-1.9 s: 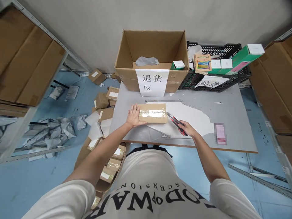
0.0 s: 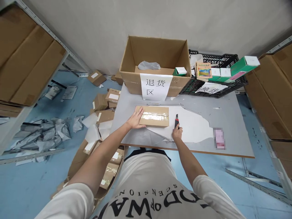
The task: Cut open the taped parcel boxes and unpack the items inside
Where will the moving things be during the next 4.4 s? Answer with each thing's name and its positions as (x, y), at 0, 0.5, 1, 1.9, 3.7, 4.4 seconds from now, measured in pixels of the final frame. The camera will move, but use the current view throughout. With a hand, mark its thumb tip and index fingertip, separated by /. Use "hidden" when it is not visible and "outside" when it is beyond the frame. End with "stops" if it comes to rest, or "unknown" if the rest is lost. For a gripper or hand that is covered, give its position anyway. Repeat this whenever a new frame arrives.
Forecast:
red and black utility knife: (177, 123) (177, 123) (176, 131) stops
left hand: (146, 127)/(145, 110) (146, 126)/(144, 109) (153, 132)/(152, 117) (152, 135)/(153, 121) (132, 114)/(136, 111) (130, 116)/(134, 112)
right hand: (174, 129)/(179, 124) (173, 130)/(178, 124) (163, 114)/(165, 103) (164, 102)/(168, 99) unknown

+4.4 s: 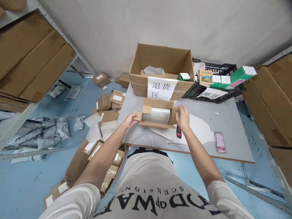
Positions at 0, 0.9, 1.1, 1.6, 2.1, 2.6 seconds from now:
small taped cardboard box: (157, 115) (157, 117) (156, 118) (156, 120) (157, 123) (156, 133)
light green book: hidden hidden hidden (159, 117) (175, 99) (179, 114)
white foam wrapping sheet: (158, 116) (152, 117) (151, 117) (155, 118) (163, 105) (159, 115)
left hand: (137, 116)/(140, 112) (153, 132)/(151, 123) (154, 133)/(150, 124) (154, 133)/(150, 126) (154, 132)/(150, 126) (147, 135)/(152, 127)
right hand: (176, 114)/(178, 108) (159, 118)/(157, 115) (160, 119)/(157, 116) (162, 119)/(162, 114) (182, 102)/(179, 96) (187, 116)/(185, 111)

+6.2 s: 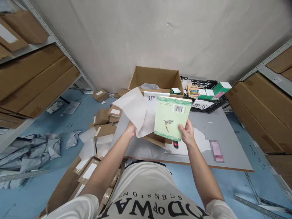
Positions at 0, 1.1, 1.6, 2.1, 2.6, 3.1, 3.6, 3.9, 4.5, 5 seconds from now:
small taped cardboard box: (156, 139) (156, 139) (156, 139) (156, 139) (156, 139) (156, 139) (156, 139) (156, 139) (156, 139) (158, 128)
light green book: (172, 119) (181, 119) (156, 137) (159, 124) (161, 127) (162, 123) (159, 124) (159, 123) (165, 121) (181, 106)
white foam wrapping sheet: (136, 111) (125, 135) (122, 134) stops
left hand: (141, 117)/(142, 118) (123, 136)/(117, 137) (150, 118)/(159, 125) (150, 127)/(150, 115) (147, 123)/(156, 123) (166, 144)/(160, 125) (151, 135)/(157, 124) (150, 134)/(159, 124) (158, 130)/(165, 122) (157, 128)/(158, 121)
right hand: (180, 125)/(181, 117) (187, 127)/(190, 120) (172, 141)/(167, 135) (172, 130)/(167, 123) (171, 133)/(169, 127) (164, 137)/(166, 126) (172, 138)/(175, 124) (172, 140)/(168, 133) (171, 135)/(172, 129) (186, 119)/(187, 113)

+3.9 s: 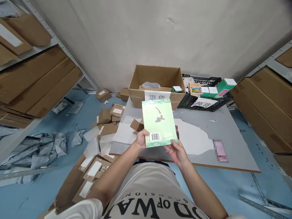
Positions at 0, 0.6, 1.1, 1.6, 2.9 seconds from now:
small taped cardboard box: (138, 126) (138, 126) (158, 127) (156, 129) (155, 130)
light green book: (159, 123) (165, 121) (182, 105) (206, 88) (195, 82)
left hand: (149, 134)/(159, 123) (158, 130)/(165, 122) (157, 128)/(158, 120) (153, 135)/(153, 131) (152, 136)/(151, 134)
right hand: (172, 141)/(169, 133) (171, 135)/(173, 128) (187, 118)/(188, 113) (210, 96)/(211, 93) (198, 84)/(198, 82)

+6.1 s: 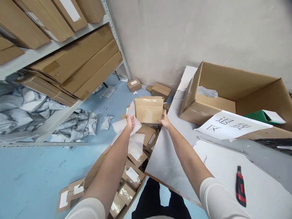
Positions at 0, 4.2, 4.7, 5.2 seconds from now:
white foam wrapping sheet: (127, 123) (121, 126) stops
taped cardboard box with white label: hidden outside outside (211, 184)
left hand: (127, 114)/(135, 115) outside outside (194, 185)/(182, 169)
right hand: (157, 120)/(166, 110) outside/(91, 215) outside/(112, 218) (236, 215)/(239, 175)

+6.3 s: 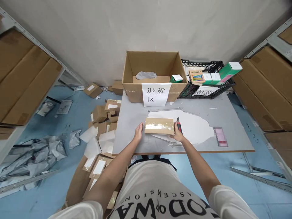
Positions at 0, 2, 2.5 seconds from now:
taped cardboard box with white label: (159, 126) (158, 123) (155, 131)
left hand: (141, 124)/(144, 122) (153, 138)/(153, 130) (169, 148)/(163, 129)
right hand: (169, 136)/(177, 122) (165, 137)/(163, 130) unknown

